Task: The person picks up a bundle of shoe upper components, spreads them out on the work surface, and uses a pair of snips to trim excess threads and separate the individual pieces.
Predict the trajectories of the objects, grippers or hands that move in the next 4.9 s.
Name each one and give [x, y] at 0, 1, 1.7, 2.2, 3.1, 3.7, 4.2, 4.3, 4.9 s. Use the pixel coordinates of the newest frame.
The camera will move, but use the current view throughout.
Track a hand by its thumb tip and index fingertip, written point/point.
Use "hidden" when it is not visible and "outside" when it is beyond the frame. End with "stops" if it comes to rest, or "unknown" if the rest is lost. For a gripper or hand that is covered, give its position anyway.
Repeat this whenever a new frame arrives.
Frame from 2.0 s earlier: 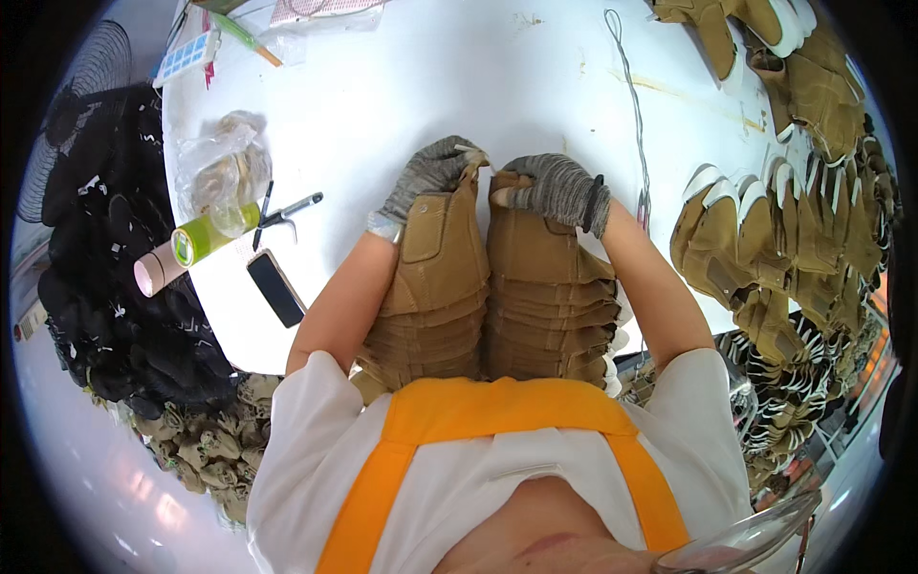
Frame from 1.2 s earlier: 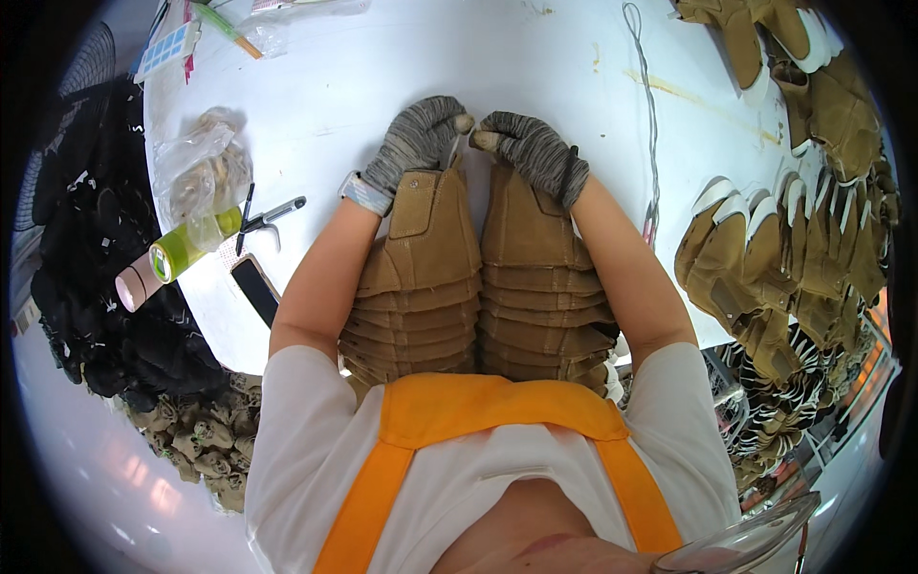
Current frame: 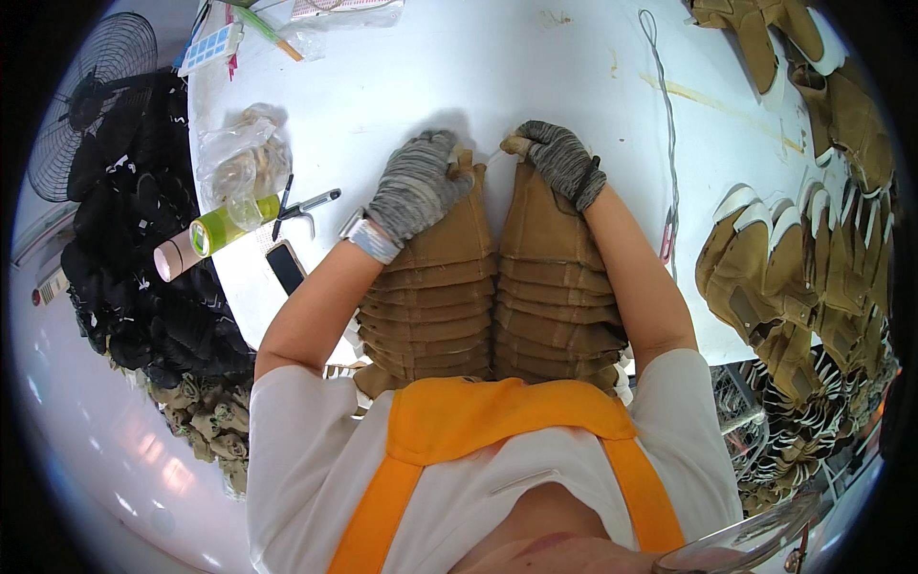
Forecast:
left hand: [465, 166]/[452, 141] [508, 156]/[507, 151] [489, 160]/[492, 153] [483, 154]/[470, 151] [490, 154]/[474, 151] [495, 148]/[491, 145] [493, 149]/[487, 145] [492, 148]/[481, 145] [489, 158]/[480, 153]
right hand: [505, 144]/[506, 147] [497, 136]/[494, 136] [494, 151]/[495, 142] [501, 144]/[493, 122] [499, 133]/[504, 141] [514, 129]/[505, 123] [499, 135]/[500, 131] [499, 138]/[498, 135] [516, 130]/[517, 141]

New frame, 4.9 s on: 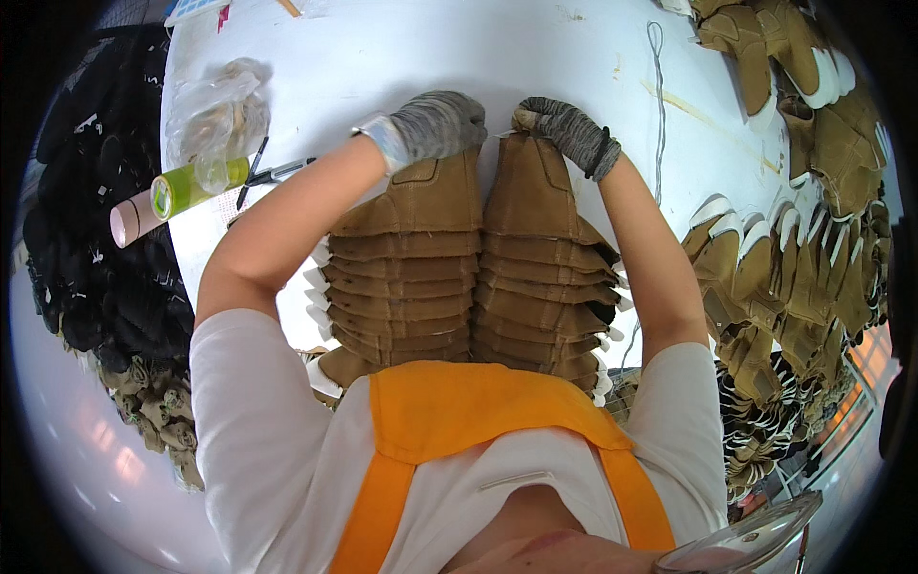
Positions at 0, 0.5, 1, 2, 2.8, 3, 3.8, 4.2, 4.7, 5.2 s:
tied bundle of brown shoe uppers: [476, 258] [477, 257] [479, 256] [479, 255] [481, 254] [480, 254] [480, 261] [482, 299] stops
left hand: [482, 141]/[472, 136] [486, 126]/[482, 114] [489, 132]/[477, 128] [503, 134]/[503, 127] [498, 121]/[495, 128] [498, 118]/[493, 123] [472, 117]/[472, 112] [501, 133]/[510, 127] [498, 159]/[498, 150] [515, 177]/[514, 173]
right hand: [515, 116]/[511, 128] [514, 93]/[501, 104] [505, 134]/[516, 132] [498, 107]/[504, 106] [516, 134]/[517, 114] [509, 127]/[500, 100] [520, 117]/[517, 116] [506, 145]/[499, 144] [504, 162]/[501, 155] [510, 155]/[505, 149]

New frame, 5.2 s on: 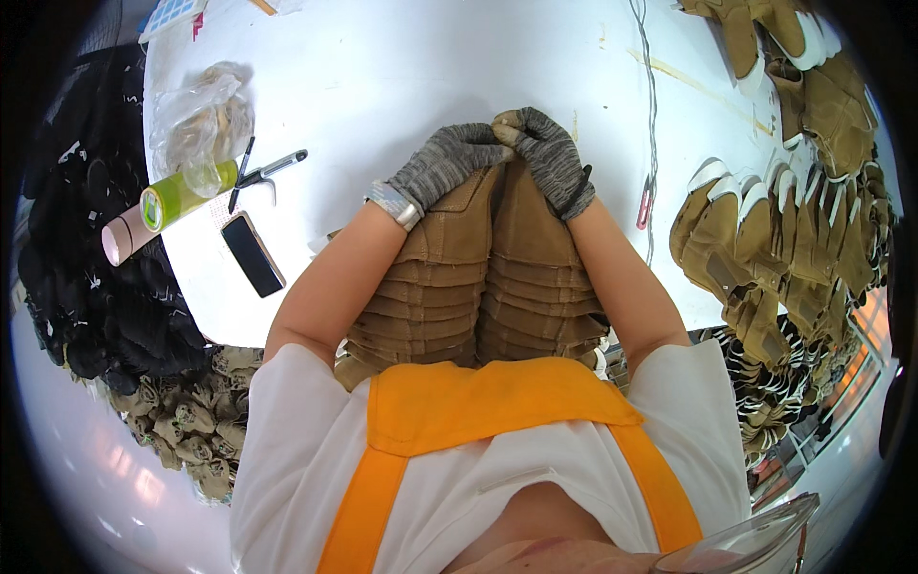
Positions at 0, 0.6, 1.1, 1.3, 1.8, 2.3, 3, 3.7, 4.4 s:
tied bundle of brown shoe uppers: [486, 270] [487, 261] [485, 250] [487, 250] [488, 251] [487, 251] [484, 248] [484, 243] [488, 242]
left hand: [508, 151]/[506, 147] [501, 135]/[494, 142] [489, 134]/[477, 125] [482, 135]/[469, 125] [491, 124]/[483, 126] [483, 123]/[477, 126] [478, 124]/[487, 126] [475, 119]/[476, 119] [473, 119]/[470, 108]
right hand: [501, 128]/[495, 123] [518, 132]/[520, 124] [501, 133]/[485, 117] [499, 129]/[481, 115] [505, 98]/[503, 81] [492, 112]/[484, 123] [485, 93]/[483, 113] [493, 87]/[490, 105] [481, 111]/[479, 117]

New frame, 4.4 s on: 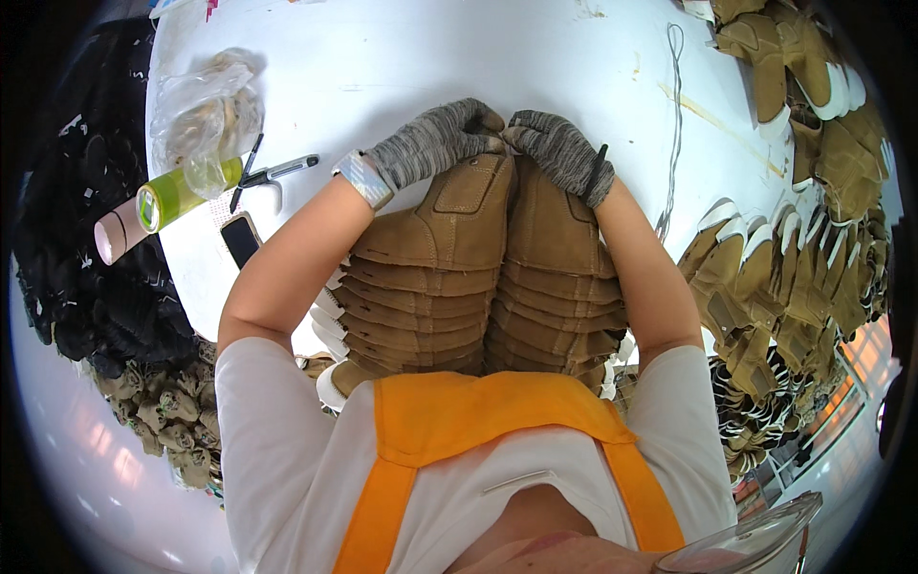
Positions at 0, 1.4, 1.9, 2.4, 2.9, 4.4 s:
left hand: [498, 141]/[495, 128] [517, 150]/[509, 143] [507, 144]/[503, 145] [500, 142]/[502, 126] [509, 147]/[501, 105] [490, 137]/[485, 126]
right hand: [507, 134]/[503, 138] [512, 131]/[514, 125] [524, 145]/[521, 132] [523, 148]/[518, 131] [522, 143]/[522, 132] [512, 151]/[495, 144]

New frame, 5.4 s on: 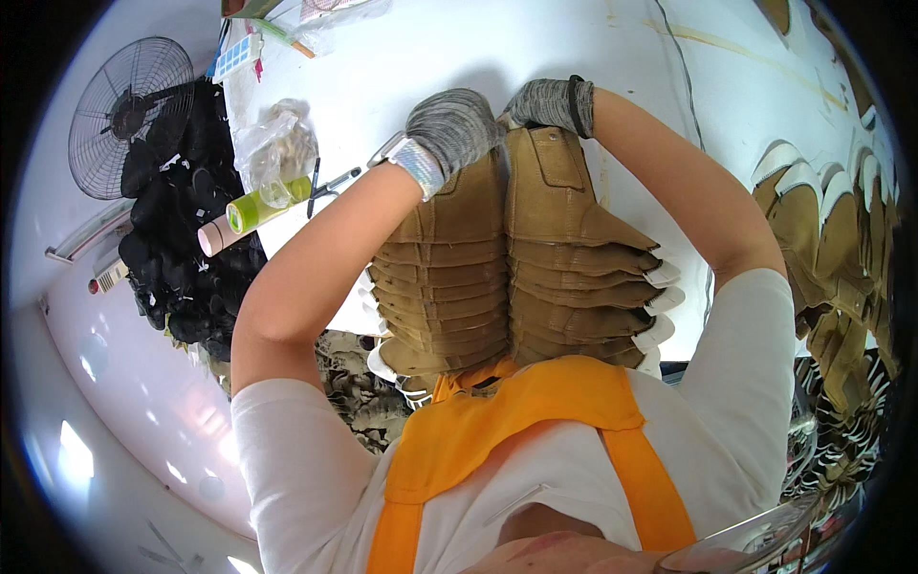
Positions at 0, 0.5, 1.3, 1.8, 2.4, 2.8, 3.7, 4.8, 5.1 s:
left hand: [501, 131]/[469, 134] [505, 134]/[479, 137] [492, 144]/[481, 134] [494, 148]/[490, 134] [498, 143]/[481, 135] [497, 154]/[485, 147] [492, 155]/[490, 146] [484, 161]/[485, 146] [479, 161]/[483, 150]
right hand: [525, 119]/[518, 120] [514, 129]/[523, 125] [512, 121]/[518, 120] [523, 124]/[532, 118] [512, 122]/[520, 121] [505, 137]/[513, 134] [501, 132]/[512, 128] [508, 154]/[500, 148] [513, 148]/[503, 147]

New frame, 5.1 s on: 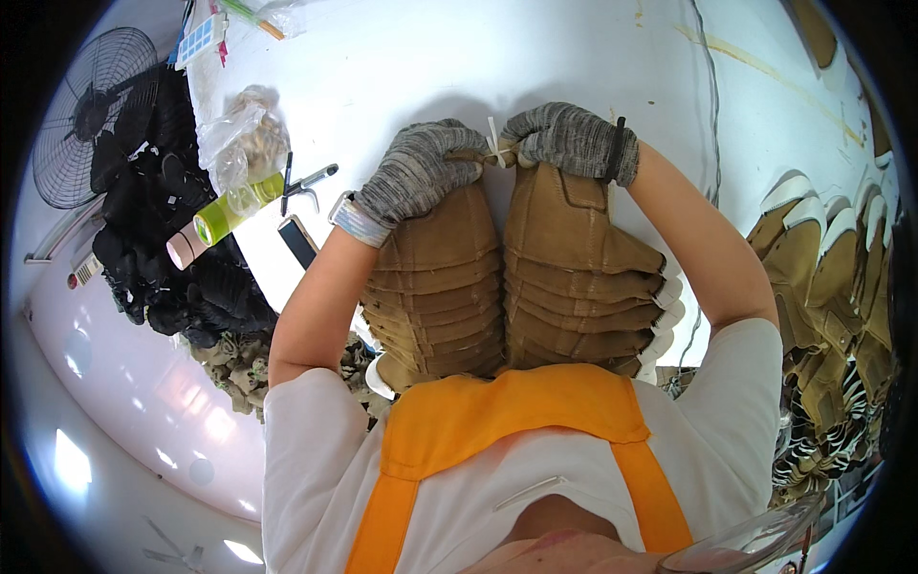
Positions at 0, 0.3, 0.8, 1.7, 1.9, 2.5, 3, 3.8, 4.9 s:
tied bundle of brown shoe uppers: [503, 274] [507, 274] [506, 274] [521, 418] [590, 477] [679, 571] outside hidden hidden
left hand: [478, 167]/[482, 153] [481, 160]/[486, 143] [341, 346]/[355, 343] [446, 321]/[465, 271] [607, 485]/[644, 424] outside/[724, 570] [682, 560]/[688, 561] outside [422, 181]/[396, 158]
right hand: [517, 155]/[504, 150] [525, 151]/[511, 147] [506, 127]/[496, 90] [451, 490]/[482, 472] [577, 562]/[611, 550] [646, 571]/[649, 566] [702, 465]/[705, 461] [643, 434]/[658, 416] [702, 351]/[725, 323]

